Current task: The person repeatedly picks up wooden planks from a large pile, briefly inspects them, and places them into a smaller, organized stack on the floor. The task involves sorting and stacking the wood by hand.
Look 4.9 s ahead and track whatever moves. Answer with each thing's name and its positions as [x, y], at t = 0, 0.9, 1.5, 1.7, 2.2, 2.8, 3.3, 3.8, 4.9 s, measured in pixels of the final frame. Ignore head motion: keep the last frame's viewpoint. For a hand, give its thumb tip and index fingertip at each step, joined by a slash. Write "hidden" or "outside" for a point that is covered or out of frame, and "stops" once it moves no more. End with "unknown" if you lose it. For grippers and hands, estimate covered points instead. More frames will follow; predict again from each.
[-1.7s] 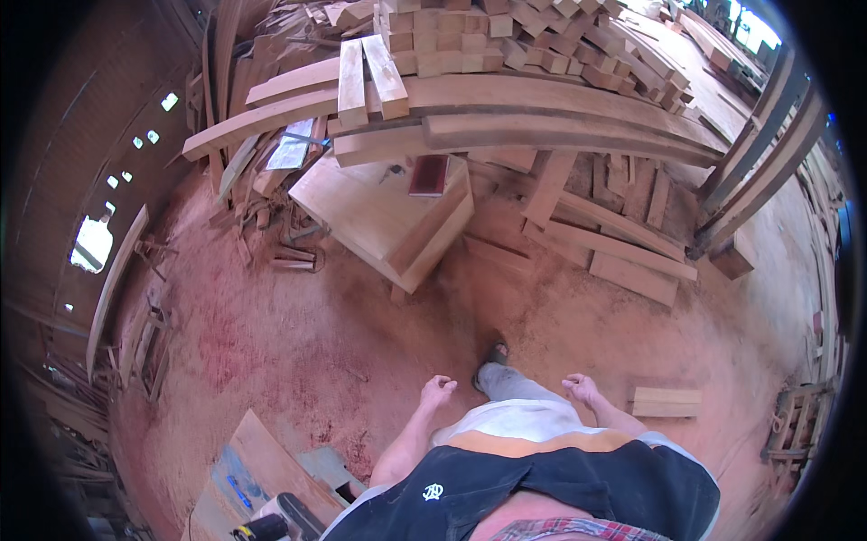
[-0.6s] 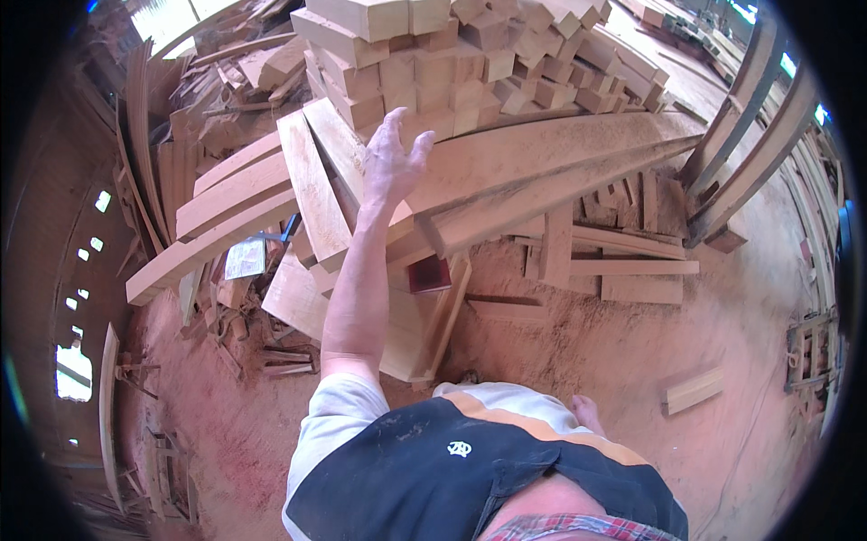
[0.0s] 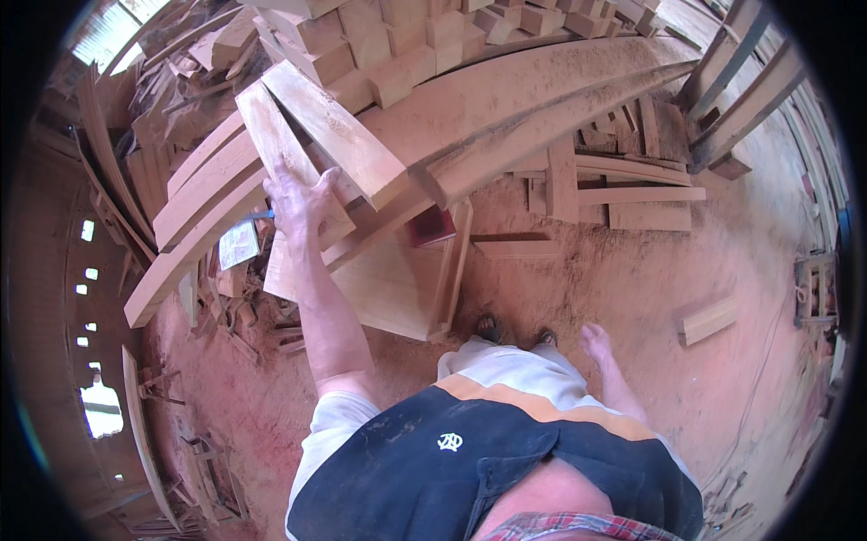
pale wooden block with a crack: [287, 154] [435, 294] [639, 392] [647, 402] [652, 384] [643, 395] [685, 351] [694, 343] [694, 343]
yellowish wooden block: [335, 131] [335, 131] [335, 131] [335, 131] [335, 131] [335, 131] [335, 131] [335, 131] [396, 241]
left hand: [335, 172]/[277, 157] [430, 379]/[381, 323] [618, 366]/[612, 365] [624, 376]/[621, 385] [613, 355]/[616, 363] [615, 361]/[615, 374] [531, 365]/[524, 365] [524, 334]/[515, 325] [439, 283]/[383, 249]
right hand: [583, 328]/[585, 323] [575, 337]/[565, 327] [635, 385]/[615, 377] [644, 390]/[629, 382] [633, 376]/[628, 368] [627, 369]/[604, 366] [663, 332]/[676, 334] [604, 370]/[609, 369] [540, 316]/[526, 303]

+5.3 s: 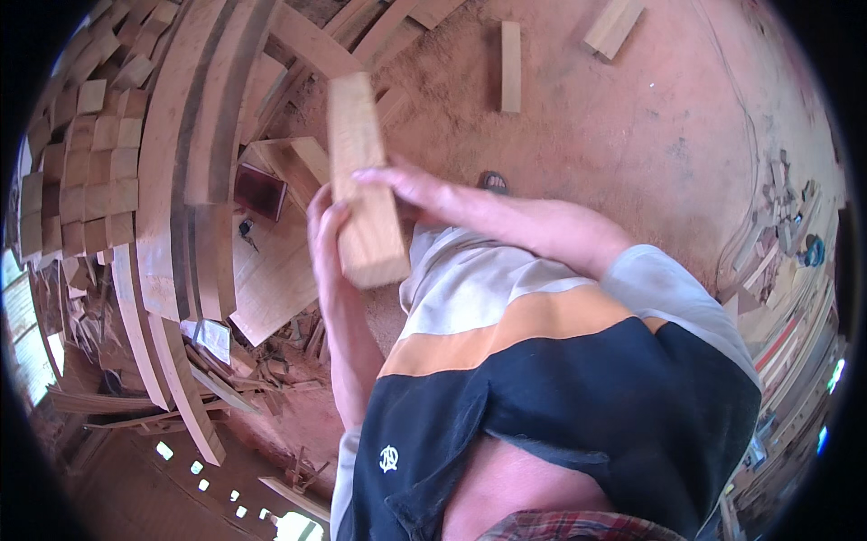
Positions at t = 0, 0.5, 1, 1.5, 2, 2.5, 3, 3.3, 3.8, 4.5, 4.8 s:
yellowish wooden block: [364, 179] [530, 158] [543, 52] [518, 58] stops
dusty wooden block: hidden hidden hidden hidden hidden hidden [36, 238] [100, 222] [228, 153] [492, 128] [583, 195]
left hand: [339, 208]/[335, 187] [409, 210]/[401, 205] [423, 215]/[414, 212] [415, 212]/[409, 209] [135, 186]/[108, 208] unknown
right hand: [358, 174]/[352, 165] [533, 142]/[530, 146] [514, 82]/[528, 70] [511, 182]/[512, 182] [525, 151]/[528, 145] [454, 134]/[454, 134] [175, 112]/[179, 111] [143, 203]/[151, 173] [268, 154]/[270, 165] [493, 148]/[494, 149] [579, 197]/[580, 199]

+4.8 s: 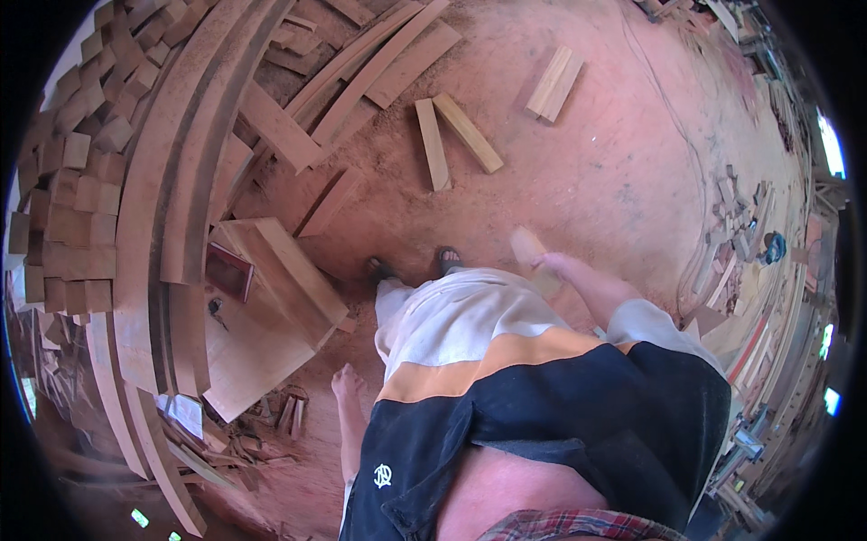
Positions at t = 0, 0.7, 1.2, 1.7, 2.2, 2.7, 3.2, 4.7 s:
dusty wooden block: [534, 260] [490, 130] [470, 128] stops
sawdust-covered wooden block: hidden hidden hidden hidden [25, 227] [237, 169] [416, 236] [453, 135]
left hand: [348, 361]/[349, 363] [347, 284]/[341, 282] [218, 266]/[211, 262] unknown
right hand: [528, 264]/[530, 265] [514, 174]/[525, 163] [466, 249]/[472, 239] [439, 207]/[441, 204] [347, 203]/[349, 195] [431, 216]/[433, 213] [551, 288]/[550, 288] [460, 241]/[461, 243]

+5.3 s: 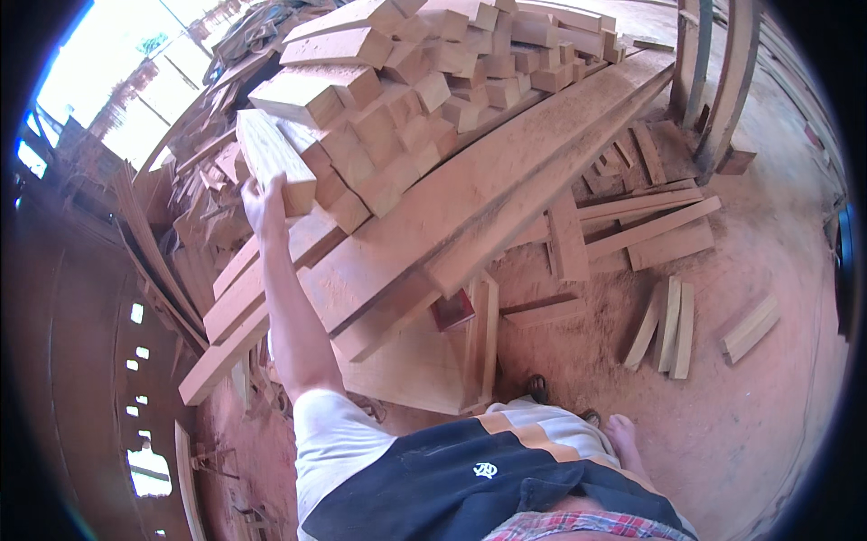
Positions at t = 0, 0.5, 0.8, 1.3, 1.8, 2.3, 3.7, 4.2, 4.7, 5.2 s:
pale grained wooden block: [275, 160] [391, 297] [502, 327] [614, 359] [668, 322] stops
pale wooden block: hidden hidden hidden hidden hidden [292, 152] hidden [276, 107] [305, 143] [438, 284]
left hand: [277, 171]/[256, 174] [436, 359]/[412, 346] [541, 414]/[522, 384] [637, 397]/[631, 376] [634, 425]/[634, 406] [400, 192]/[364, 170] [318, 108]/[307, 84] [297, 106]/[271, 103] [315, 163]/[281, 136] [429, 364]/[406, 337]
right hand: [610, 417]/[608, 417] [627, 368]/[624, 363] [611, 391]/[606, 381] [646, 538]/[641, 538] [637, 470]/[637, 466] [648, 421]/[647, 421] [600, 410]/[605, 412] [610, 417]/[609, 420] [592, 333]/[585, 329] [468, 285]/[448, 288]

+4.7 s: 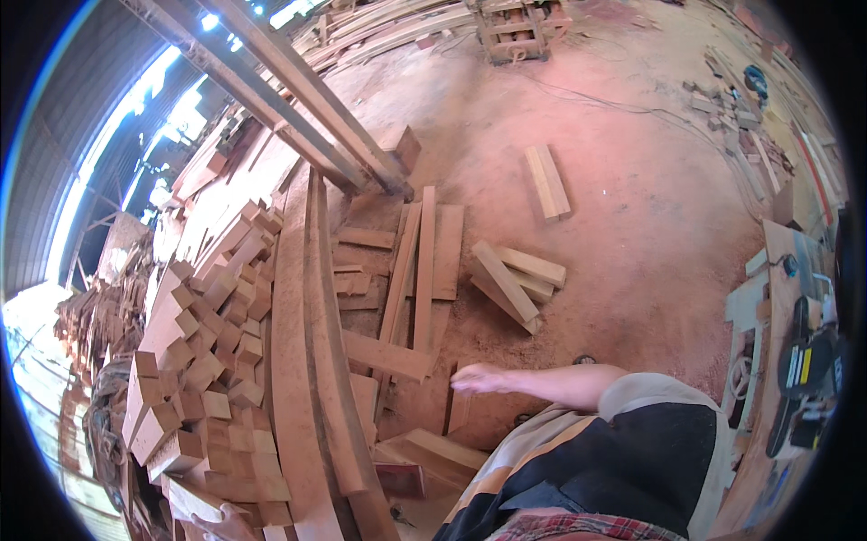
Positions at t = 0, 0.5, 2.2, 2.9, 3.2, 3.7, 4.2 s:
pale wooden block: [201, 506] [341, 496] [546, 238] [539, 230] stops
pale wooden block: hidden hidden hidden [197, 505] [197, 505] [197, 505] [204, 525]
left hand: [219, 511]/[189, 513] [386, 535]/[365, 537] [544, 432]/[542, 434] [497, 419]/[492, 422] [476, 400]/[472, 402] [234, 487]/[217, 497] [218, 534]/[199, 528]
right hand: [456, 385]/[454, 388] [354, 477]/[358, 488] [580, 248]/[575, 231] [576, 329]/[570, 322] [582, 317]/[581, 311] [573, 316]/[573, 311] [532, 342]/[536, 333]

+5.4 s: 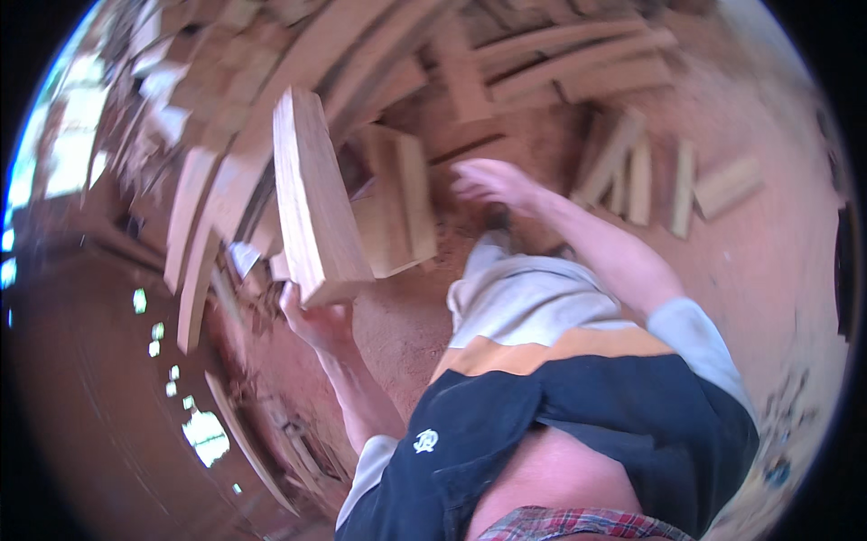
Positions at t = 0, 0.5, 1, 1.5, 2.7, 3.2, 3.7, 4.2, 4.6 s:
pale wooden block: [318, 196] [588, 241] [687, 232] [684, 187] stops
sawdust-covered wooden block: hidden hidden hidden [151, 94] [141, 77] [140, 78] [152, 90] [161, 117] [270, 148]
left hand: [286, 285]/[300, 256] [563, 246]/[560, 233] [498, 265]/[491, 249] [426, 166]/[411, 144] [166, 75]/[132, 90] [191, 60]/[165, 55] [190, 64]/[164, 63] [217, 122]/[181, 138] [333, 221]/[307, 197]
right hand: [467, 169]/[459, 172] [602, 235]/[605, 231] [691, 231]/[702, 225] [592, 225]/[598, 217] [584, 231]/[586, 228] [569, 221]/[582, 218] [559, 245]/[565, 248] [332, 101]/[335, 103] [312, 161]/[312, 161]

